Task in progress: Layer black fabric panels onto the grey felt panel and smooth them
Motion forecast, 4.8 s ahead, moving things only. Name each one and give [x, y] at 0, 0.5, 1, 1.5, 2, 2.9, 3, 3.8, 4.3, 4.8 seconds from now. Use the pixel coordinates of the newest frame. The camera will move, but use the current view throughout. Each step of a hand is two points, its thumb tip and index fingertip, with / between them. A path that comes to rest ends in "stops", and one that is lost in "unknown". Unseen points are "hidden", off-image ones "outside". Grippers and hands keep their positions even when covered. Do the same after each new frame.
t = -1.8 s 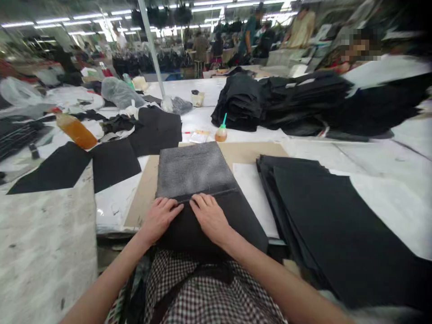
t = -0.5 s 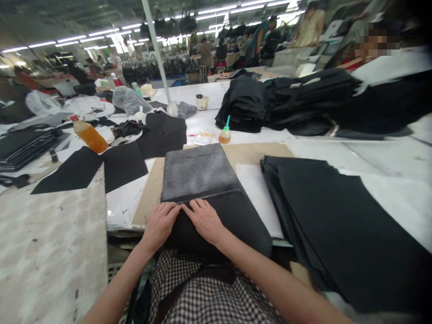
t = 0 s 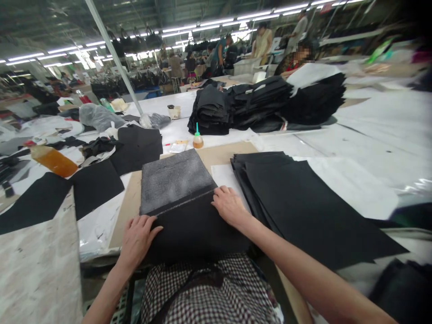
black fabric panel: [197, 229] [187, 231] [309, 222] [313, 214] stops
right hand: [213, 202]/[213, 200] [208, 197]/[208, 197] [330, 191]/[331, 192] [219, 196]/[212, 186] [218, 198]/[213, 190] [216, 191]/[213, 192] [216, 191]/[213, 192] [223, 193]/[218, 195] [210, 202]/[203, 192] [210, 206]/[198, 196]

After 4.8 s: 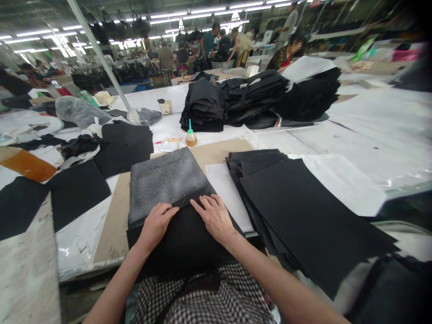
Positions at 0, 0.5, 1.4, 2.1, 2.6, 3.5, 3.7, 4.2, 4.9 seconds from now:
black fabric panel: [186, 238] [184, 239] [184, 238] [184, 241] [185, 242] [186, 243] [185, 241] [266, 244] [286, 216]
left hand: [172, 214]/[179, 209] [170, 218]/[178, 210] [147, 230]/[156, 221] [129, 237]/[139, 228] [114, 249]/[124, 240] [154, 232]/[153, 228] [151, 238]/[152, 231] [151, 219]/[147, 209] [259, 205]/[247, 190]
right hand: [204, 211]/[192, 200] [191, 212]/[183, 204] [169, 221]/[161, 214] [161, 229]/[147, 222] [162, 229]/[148, 223] [199, 207]/[196, 199] [176, 223]/[177, 215] [299, 178]/[294, 182] [317, 190]/[326, 186]

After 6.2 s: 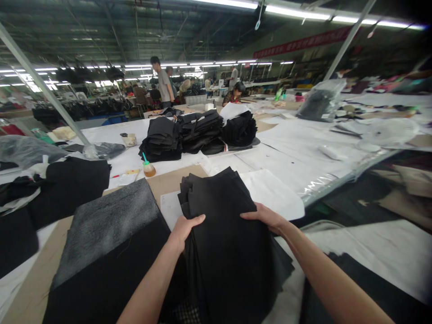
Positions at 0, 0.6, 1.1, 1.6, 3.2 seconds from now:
stack of black fabric panels: [229, 243] [242, 188] [226, 202] [228, 209] [278, 257]
left hand: [207, 217]/[205, 215] [207, 227]/[198, 211] [200, 208]/[197, 195] [202, 197]/[196, 189] [264, 246]/[252, 233]
right hand: [244, 216]/[238, 207] [297, 228]/[297, 214] [256, 207]/[256, 199] [256, 200]/[254, 197] [379, 272]/[353, 251]

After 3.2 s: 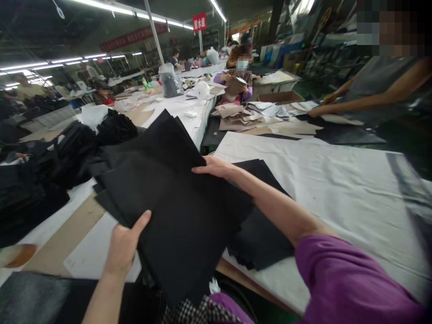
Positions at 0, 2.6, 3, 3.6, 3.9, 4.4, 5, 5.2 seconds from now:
stack of black fabric panels: [172, 207] hidden hidden [178, 246] stops
stack of grey felt panels: [30, 299] outside outside outside stops
left hand: [150, 213]/[147, 210] outside outside outside outside outside unknown
right hand: [194, 174]/[191, 172] [76, 321]/[91, 291] outside outside outside stops

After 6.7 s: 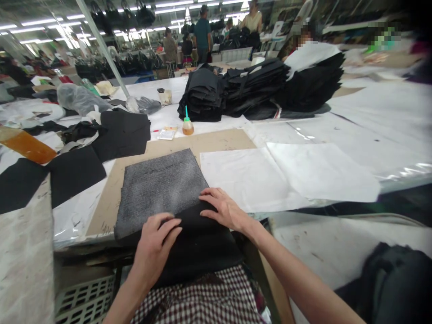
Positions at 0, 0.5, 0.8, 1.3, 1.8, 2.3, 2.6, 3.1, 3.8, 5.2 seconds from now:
left hand: [173, 231]/[176, 223] [193, 210]/[193, 209] [192, 208]/[194, 206] [193, 210]/[194, 210] [191, 208]/[193, 211] [187, 223]/[191, 225] [190, 218]/[192, 220] [178, 220]/[172, 196] [174, 219]/[173, 201] [190, 210]/[197, 205]
right hand: [203, 213]/[198, 198] [205, 212]/[200, 196] [205, 212]/[201, 196] [208, 207]/[207, 189] [197, 201]/[200, 203] [197, 194]/[199, 197] [210, 182]/[204, 183] [198, 206]/[198, 200] [201, 209]/[200, 210] [218, 201]/[212, 201]

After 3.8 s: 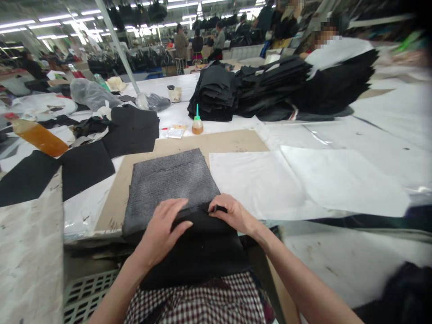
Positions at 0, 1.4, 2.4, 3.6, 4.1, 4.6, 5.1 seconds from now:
black fabric panel: [189, 245] [197, 243] [188, 246] [176, 246] [176, 246] [179, 245] [182, 246]
left hand: [184, 222]/[184, 203] [199, 212]/[207, 208] [170, 225]/[182, 219] [132, 237]/[145, 227] [129, 243]/[141, 233] [109, 252]/[121, 245] [128, 243]/[126, 236]
right hand: [211, 213]/[210, 214] [230, 205]/[223, 205] [205, 219]/[194, 211] [164, 238]/[152, 226] [162, 238]/[147, 229] [165, 238]/[148, 229] [171, 235]/[158, 225]

